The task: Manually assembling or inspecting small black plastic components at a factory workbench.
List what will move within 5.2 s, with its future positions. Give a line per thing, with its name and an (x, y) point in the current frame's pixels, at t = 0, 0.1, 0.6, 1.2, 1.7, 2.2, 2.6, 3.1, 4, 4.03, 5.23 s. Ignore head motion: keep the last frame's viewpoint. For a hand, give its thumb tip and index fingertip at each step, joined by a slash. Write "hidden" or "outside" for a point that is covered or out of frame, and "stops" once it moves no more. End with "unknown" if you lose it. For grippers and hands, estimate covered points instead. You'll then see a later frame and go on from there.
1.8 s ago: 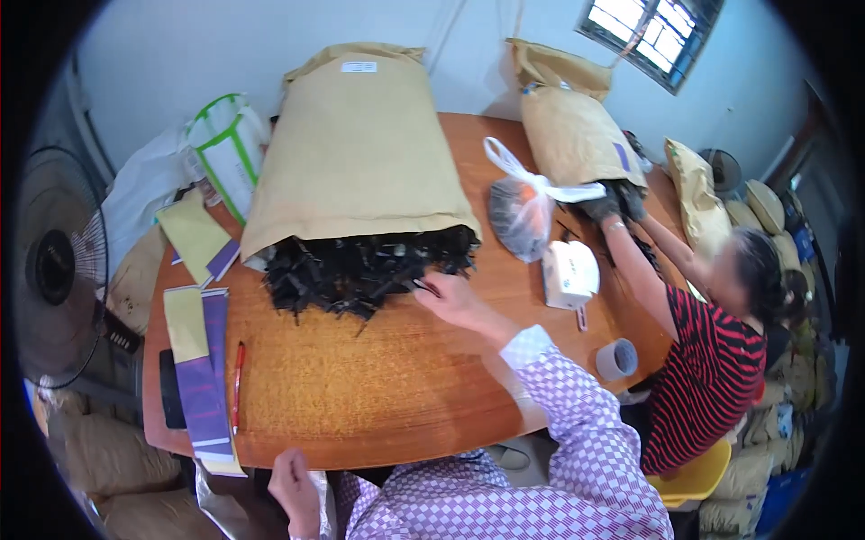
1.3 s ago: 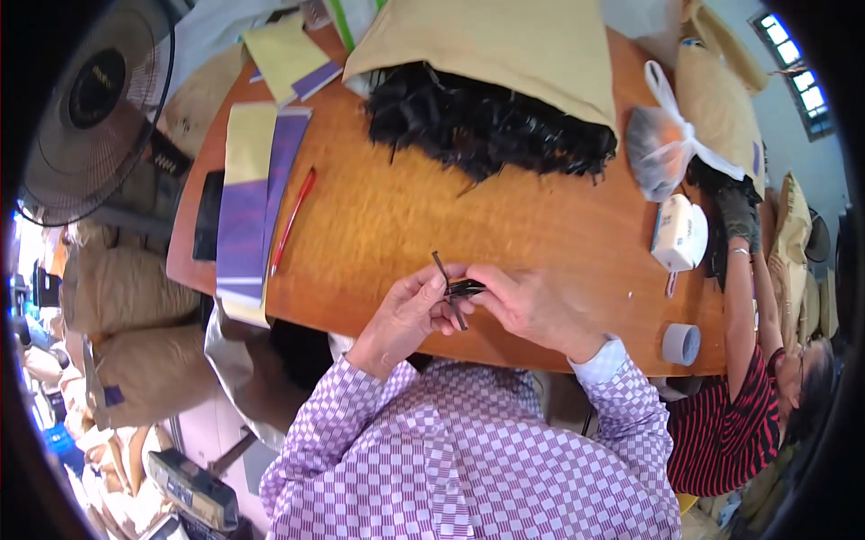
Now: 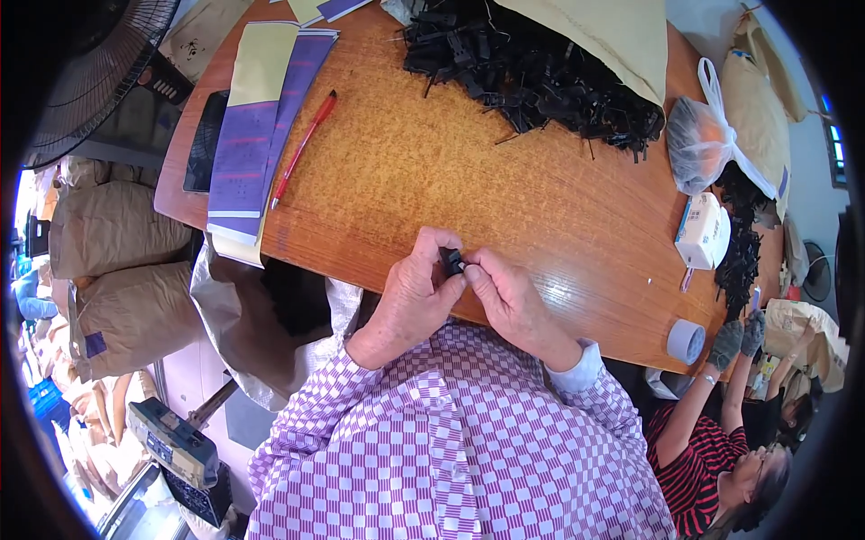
small black plastic part: (451, 261) (452, 260) (456, 269) (469, 266) (453, 239) (473, 270) (476, 258) (477, 242) hidden hidden hidden
small black plastic part: hidden hidden hidden hidden hidden hidden hidden hidden (486, 142) (481, 148) (469, 209)
left hand: (458, 276)/(453, 250) (458, 275)/(450, 250) (463, 276)/(456, 255) (474, 277)/(470, 252) (460, 253)/(461, 228) (470, 269)/(490, 240) (475, 273)/(493, 237) (473, 257)/(485, 221) (342, 280)/(329, 246) (373, 273)/(357, 231) (463, 225)/(473, 187)
right hand: (470, 270)/(469, 266) (468, 272)/(471, 270) (469, 276)/(468, 274) (483, 275)/(476, 272) (489, 254)/(479, 246) (491, 261)/(476, 247) (484, 256)/(476, 241) (485, 247)/(471, 229) (495, 165)/(495, 158) (489, 172)/(488, 166) (484, 211)/(469, 195)

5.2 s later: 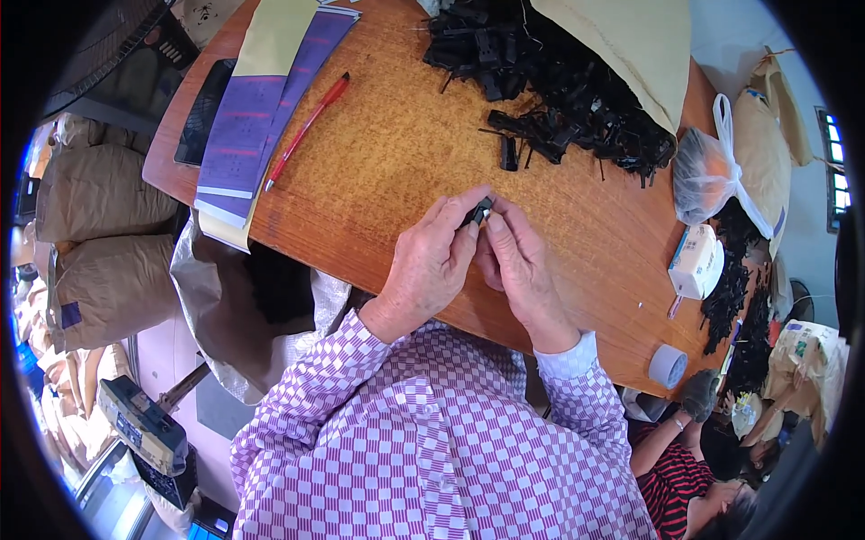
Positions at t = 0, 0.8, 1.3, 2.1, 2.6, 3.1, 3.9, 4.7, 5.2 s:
small black plastic part: (477, 213) (497, 240) (523, 291) (521, 355) (494, 324) (436, 230) (460, 284) (440, 323) (436, 315)
small black plastic part: (508, 153) (508, 153) (508, 153) (508, 153) (508, 153) (508, 153) (504, 260) (480, 280) (458, 273)
left hand: (469, 228)/(484, 190) (486, 246)/(503, 218) (518, 290)/(530, 257) (518, 369)/(539, 345) (489, 336)/(503, 319) (452, 233)/(453, 229) (491, 231)/(521, 248) (485, 295)/(492, 262) (471, 292)/(464, 263)
right hand: (494, 217)/(478, 198) (508, 251)/(505, 232) (538, 307)/(529, 303) (536, 374)/(519, 375) (502, 339)/(496, 341) (496, 202)/(513, 196) (525, 270)/(522, 242) (503, 295)/(500, 269) (477, 284)/(470, 281)

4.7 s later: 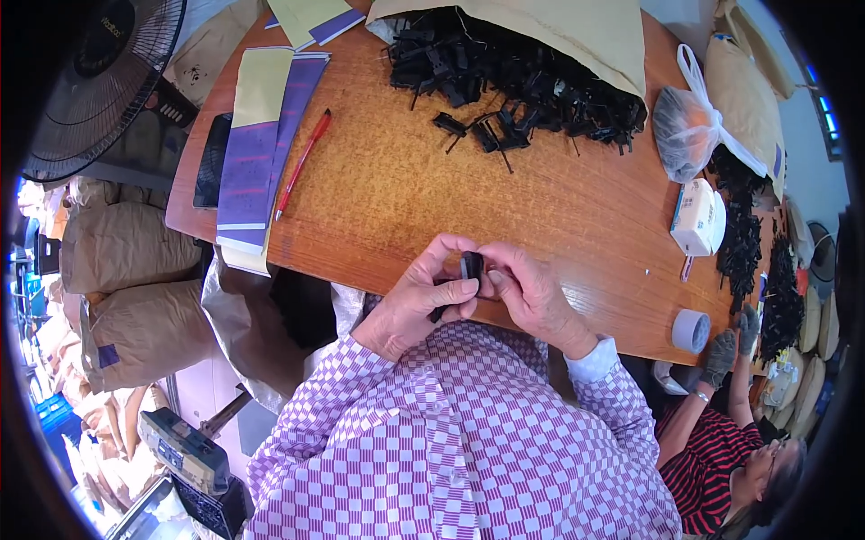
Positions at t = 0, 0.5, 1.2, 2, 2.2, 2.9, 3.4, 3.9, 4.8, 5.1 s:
small black plastic part: (438, 310) (432, 303) (424, 293) hidden hidden hidden hidden hidden hidden hidden
small black plastic part: (470, 267) (451, 266) (439, 250) (455, 267) (445, 256) (371, 266) hidden hidden hidden hidden
small black plastic part: (450, 124) (450, 124) (450, 124) (450, 124) (450, 124) (450, 124) (434, 133) (442, 232) (442, 241) (423, 229)
left hand: (473, 279)/(478, 249) (468, 283)/(455, 256) (441, 254)/(447, 227) (455, 277)/(463, 245) (443, 270)/(447, 239) (367, 274)/(366, 250) (349, 283)/(320, 242) (455, 252)/(449, 208) (447, 251)/(441, 227) (428, 232)/(435, 206)
right hand: (496, 278)/(485, 253) (468, 272)/(464, 271) (477, 262)/(467, 256) (465, 263)/(459, 253) (458, 263)/(443, 255) (409, 251)/(401, 231) (447, 165)/(446, 162) (449, 231)/(451, 237) (452, 246)/(452, 243) (469, 236)/(457, 232)

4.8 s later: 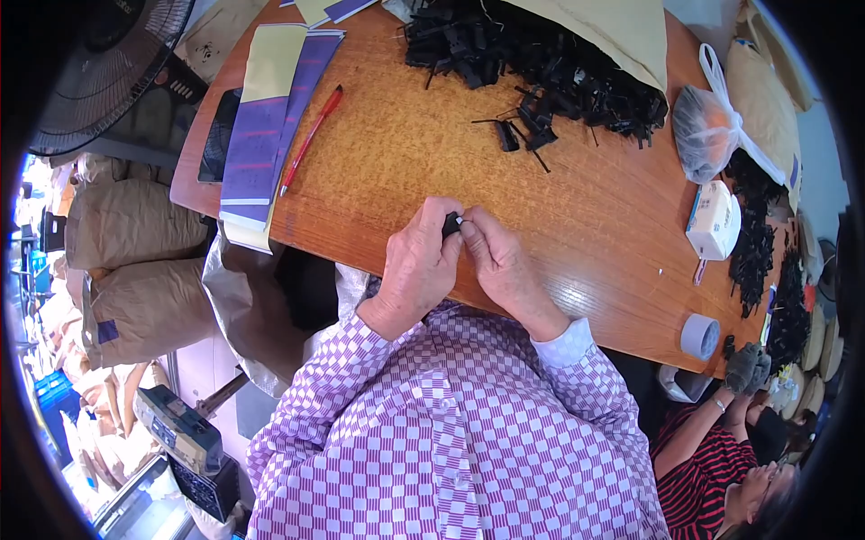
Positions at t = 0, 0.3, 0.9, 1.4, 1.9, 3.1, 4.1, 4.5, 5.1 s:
small black plastic part: (451, 224) (432, 210) (450, 234) (452, 225) (383, 251) hidden hidden hidden hidden
small black plastic part: (541, 139) (541, 139) (541, 139) (541, 139) (541, 139) (454, 222) (452, 220) (470, 241) (460, 228)
left hand: (456, 236)/(451, 210) (437, 214)/(445, 187) (451, 248)/(467, 213) (452, 241)/(459, 201) (381, 264)/(385, 237) (459, 234)/(453, 205) (442, 215)/(455, 191) (469, 250)/(486, 225) (451, 241)/(458, 211)
right hand: (462, 231)/(462, 228) (480, 221)/(468, 216) (458, 231)/(448, 229) (465, 226)/(445, 220) (481, 203)/(487, 185) (478, 236)/(477, 229) (492, 231)/(485, 222) (478, 242)/(470, 230) (462, 237)/(450, 225)

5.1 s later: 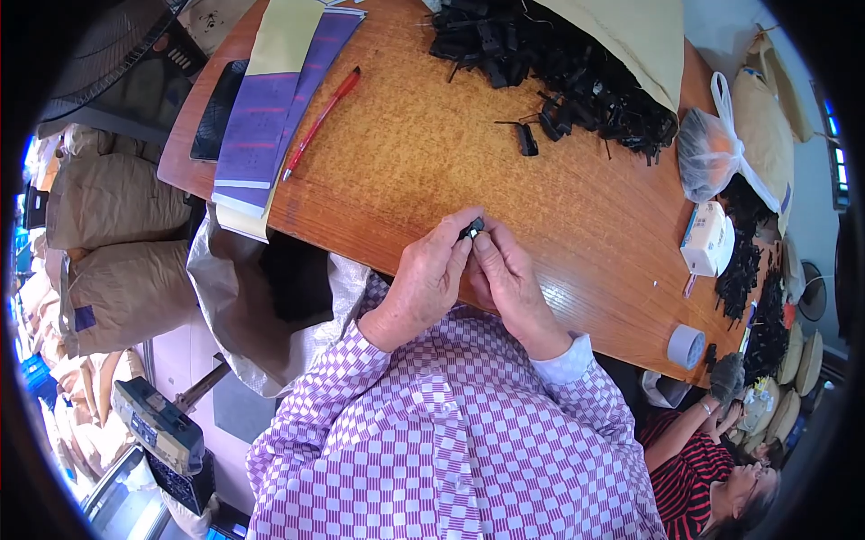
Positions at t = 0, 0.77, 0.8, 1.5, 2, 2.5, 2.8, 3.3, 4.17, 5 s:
small black plastic part: (472, 228) (272, 282) (274, 278) hidden hidden hidden hidden hidden hidden hidden
small black plastic part: (526, 139) (527, 137) (528, 137) (465, 264) (442, 261) (440, 247) (458, 248) (464, 234) (461, 250) (329, 267)
left hand: (467, 242)/(477, 211) (276, 278)/(271, 257) (276, 278)/(271, 258) (432, 242)/(481, 251) (444, 264)/(451, 235) (448, 262)/(446, 231) (455, 259)/(456, 234) (465, 245)/(463, 219) (463, 263)/(475, 227) (349, 275)/(353, 248)
right hand: (479, 239)/(464, 224) (523, 151)/(543, 146) (522, 152)/(541, 147) (487, 269)/(481, 241) (468, 266)/(464, 236) (458, 255)/(455, 257) (469, 256)/(463, 251) (496, 245)/(486, 235) (474, 242)/(462, 233) (487, 201)/(493, 176)

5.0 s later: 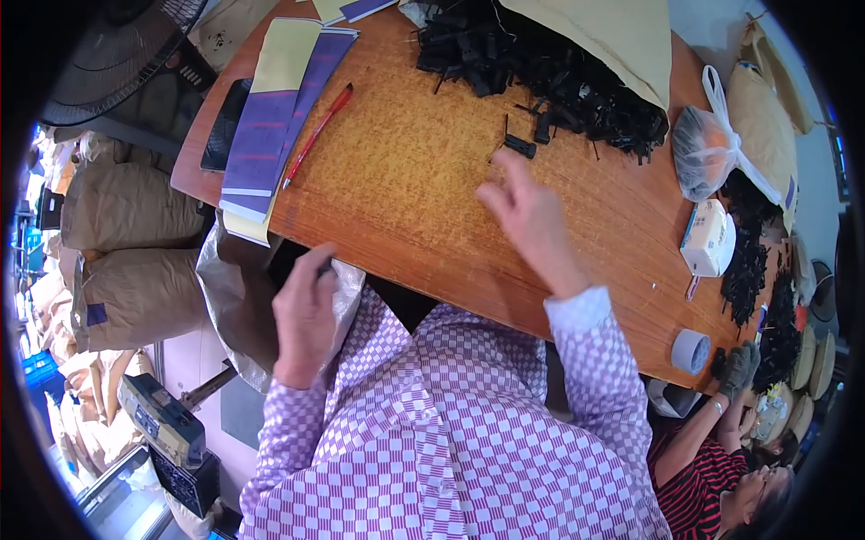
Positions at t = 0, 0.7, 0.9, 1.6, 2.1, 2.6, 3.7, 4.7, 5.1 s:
small black plastic part: (519, 146) (432, 259) (436, 274) (430, 241) (436, 230) (419, 224) (428, 245) hidden hidden
small black plastic part: (542, 128) (542, 128) (542, 128) (542, 128) (542, 128) (542, 128) (542, 128) (545, 126) (483, 179)
left hand: (343, 277)/(347, 251) (395, 241)/(429, 238) (404, 253)/(436, 249) (425, 255)/(424, 223) (431, 239)/(432, 208) (409, 224)/(419, 199) (428, 257)/(423, 234) (349, 258)/(350, 246) (393, 230)/(393, 215)
right hand: (472, 205)/(480, 181) (449, 265)/(438, 239) (443, 285)/(431, 255) (429, 246)/(424, 224) (451, 239)/(447, 220) (463, 252)/(457, 243) (435, 251)/(433, 249) (533, 131)/(554, 129) (491, 188)/(496, 174)

